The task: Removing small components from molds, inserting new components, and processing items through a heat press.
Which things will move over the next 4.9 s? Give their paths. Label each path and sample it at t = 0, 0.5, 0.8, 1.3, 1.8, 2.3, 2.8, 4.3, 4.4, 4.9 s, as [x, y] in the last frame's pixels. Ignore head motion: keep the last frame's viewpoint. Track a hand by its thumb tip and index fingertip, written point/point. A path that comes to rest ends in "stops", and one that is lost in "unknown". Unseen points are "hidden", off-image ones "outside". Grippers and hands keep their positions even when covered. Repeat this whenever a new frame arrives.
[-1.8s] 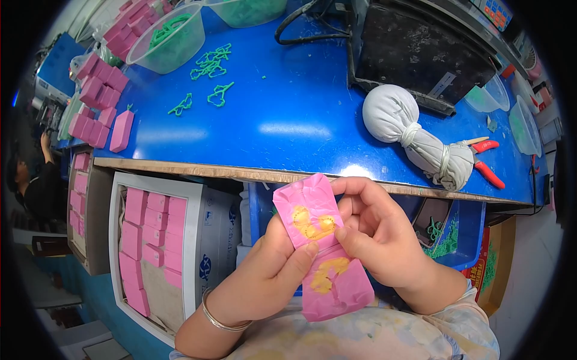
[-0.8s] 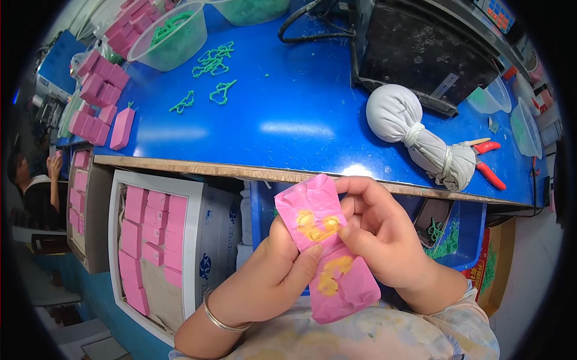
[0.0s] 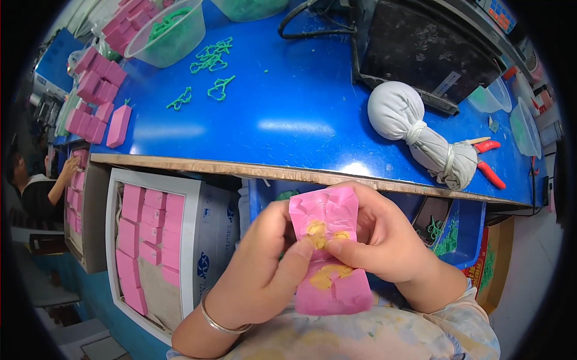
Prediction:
pink silicone mold: [330, 251] [330, 255] [334, 253] [335, 255] [336, 252] [335, 254] [324, 216] [240, 150] [232, 154] [281, 140]
pink silicone mold: hidden hidden hidden hidden hidden hidden hidden [508, 30] [501, 110] [284, 70]
clear plastic plate: hidden hidden hidden hidden hidden hidden hidden [471, 105] [438, 180] [332, 257]
left hand: [312, 243]/[312, 214] [317, 243]/[315, 217] [317, 242]/[317, 215] [318, 244]/[312, 222] [318, 242]/[313, 222] [317, 241]/[312, 222] [285, 232]/[297, 205] [254, 199]/[208, 111] [264, 217]/[193, 104] [298, 191]/[250, 111]
right hand: [329, 246]/[317, 202] [327, 247]/[324, 226] [331, 246]/[325, 227] [332, 248]/[323, 226] [331, 247]/[327, 227] [330, 248]/[327, 228] [367, 201]/[316, 207] [514, 222]/[476, 161] [481, 261]/[441, 195] [384, 306]/[337, 273]

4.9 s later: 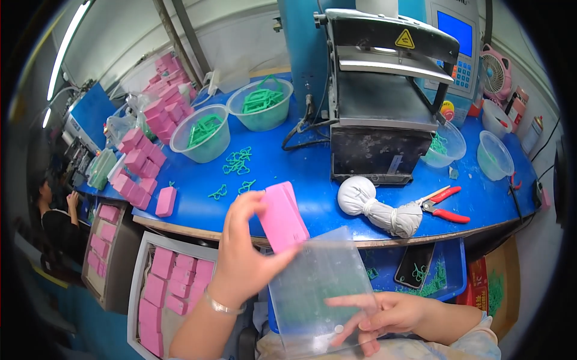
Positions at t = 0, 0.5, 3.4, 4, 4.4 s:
pink silicone mold: [284, 221] [326, 278] hidden hidden hidden
pink silicone mold: [284, 190] [284, 190] [168, 327] [201, 341] [201, 341]
clear plastic plate: [323, 292] [341, 282] hidden hidden hidden
left hand: [296, 250]/[267, 207] [322, 301]/[322, 287] [163, 331]/[168, 321] [197, 329]/[185, 325] [201, 261]/[180, 250]
right hand: [364, 323]/[329, 306] [349, 320]/[330, 309] unknown

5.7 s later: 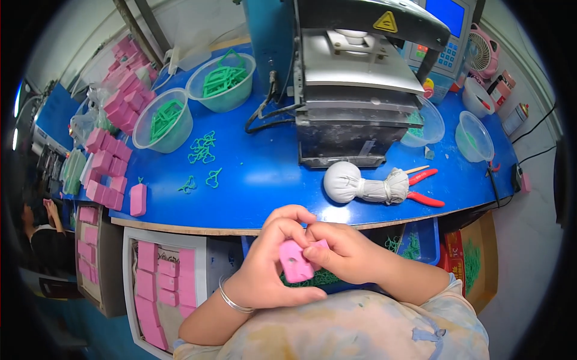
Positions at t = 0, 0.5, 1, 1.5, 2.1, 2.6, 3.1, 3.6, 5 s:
pink silicone mold: [297, 261] [263, 244] [239, 212] [235, 216] [268, 214] [266, 215] [278, 211] [220, 217] [241, 210]
small pink and yellow mold insert: [319, 247] [276, 239] [287, 209] [287, 198] stops
small green ring component: hidden hidden hidden hidden hidden hidden [269, 216] [203, 216] [240, 229]
left hand: [327, 288]/[307, 243] [260, 240]/[245, 229] [239, 212]/[230, 200] [242, 223]/[237, 193] [289, 259]/[248, 175] [265, 234]/[239, 169] [266, 231]/[251, 183] [146, 214]/[223, 195] [211, 198]/[242, 188]
right hand: [303, 255]/[308, 250] [289, 229]/[282, 250] [295, 216]/[295, 206] [292, 214]/[302, 207] [266, 226]/[281, 230] [272, 237]/[272, 230] [320, 197]/[281, 205] [268, 255]/[275, 232] [248, 235]/[238, 215]

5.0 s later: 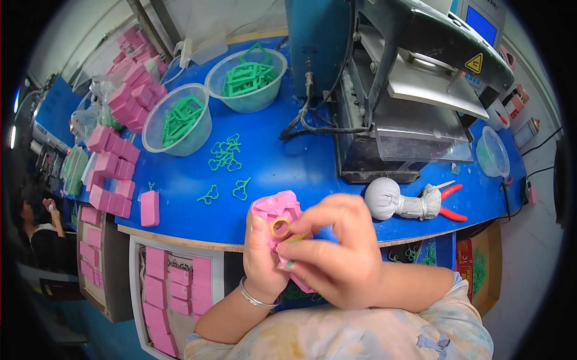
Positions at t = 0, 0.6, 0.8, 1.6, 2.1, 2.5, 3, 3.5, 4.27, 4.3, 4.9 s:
pink silicone mold: [281, 229] [271, 261] [305, 271] [301, 262] [296, 235] [307, 279] [282, 294] [294, 259] [308, 260] [308, 260] [326, 295]
small pink and yellow mold insert: [329, 216] [329, 216] [329, 216] [329, 216] [329, 216] [329, 216] [329, 216] [321, 233] [310, 251] [311, 251] hidden
small green ring component: [290, 256] [325, 240] [306, 244] [306, 240] [326, 253] [406, 216] hidden hidden hidden hidden hidden
left hand: [247, 216]/[280, 204] [263, 242]/[259, 215] [315, 260]/[311, 228] [307, 249]/[305, 228] [310, 256]/[323, 243] [297, 256]/[289, 227] [287, 306]/[290, 280] [291, 254]/[293, 234] [294, 258]/[308, 234] [294, 258]/[307, 234] [334, 293]/[331, 276]
right hand: [296, 260]/[291, 243] [331, 222]/[326, 218] [318, 239]/[317, 230] [331, 238]/[332, 224] [330, 241]/[335, 247] [422, 217]/[416, 219] [489, 174]/[483, 186] [329, 227]/[334, 219] [330, 266]/[326, 245] [328, 266]/[326, 245] [316, 238]/[323, 265]

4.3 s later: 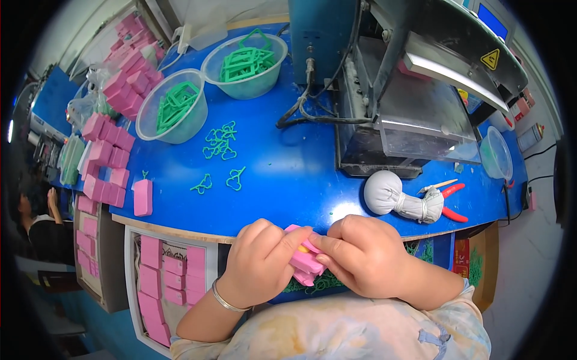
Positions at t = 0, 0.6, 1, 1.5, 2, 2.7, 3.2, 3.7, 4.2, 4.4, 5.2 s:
pink silicone mold: [410, 70] [410, 70] [410, 70] hidden hidden hidden [432, 114] [320, 273] [189, 338] [200, 340] hidden
pink silicone mold: [304, 256] [324, 293] [315, 257] [315, 257] [319, 228] [336, 267] [249, 251] [200, 307] [183, 326] [180, 330] [319, 265]
clear plastic plate: [424, 117] [424, 117] [424, 117] [424, 117] [424, 117] [424, 117] [437, 190] [332, 263] [298, 254] [290, 255] [335, 257]
left hand: [289, 252]/[304, 228] [329, 291]/[327, 273] [311, 250]/[303, 228] [312, 248]/[313, 226] [319, 257]/[317, 206] [342, 283]/[334, 231] [308, 293]/[236, 208] [317, 281]/[297, 248] [204, 338]/[178, 328] [201, 334]/[172, 322] [323, 280]/[334, 281]
right hand: [324, 263]/[323, 241] [312, 234]/[319, 262] [320, 252]/[323, 234] [316, 262]/[325, 242] [325, 248]/[342, 218] [360, 204]/[329, 213] [444, 241]/[410, 220] [387, 284]/[355, 258] [357, 268]/[326, 241] [348, 269]/[319, 242] [343, 294]/[317, 277]

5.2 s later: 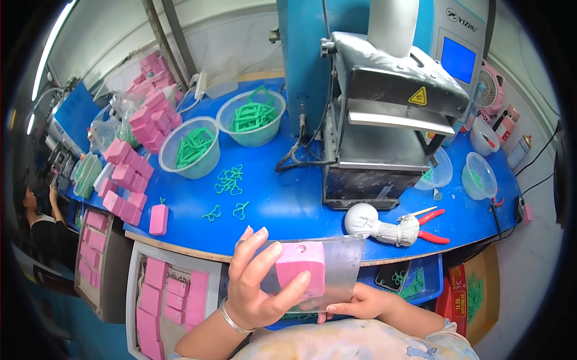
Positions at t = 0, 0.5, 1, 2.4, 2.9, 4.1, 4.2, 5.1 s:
pink silicone mold: [300, 268] [392, 177] [395, 168] [382, 124] [382, 124] hidden hidden hidden
pink silicone mold: [177, 287] [177, 287] [177, 287] [177, 287] [177, 287] [179, 287] [178, 287] [277, 278]
clear plastic plate: [320, 274] [390, 233] [390, 224] [380, 160] stops
left hand: [306, 288]/[311, 280] [280, 262]/[268, 236] [281, 264]/[266, 237] [284, 262]/[263, 233] [283, 262]/[269, 235] [188, 295]/[168, 283] [188, 294]/[167, 279] [296, 289]/[278, 255]
right hand: [329, 309]/[306, 295] [434, 284]/[395, 252] [437, 265]/[399, 242] [443, 116]/[445, 113] [400, 236]/[376, 259] [426, 165]/[404, 188] [423, 163]/[403, 188] [314, 275]/[320, 270]

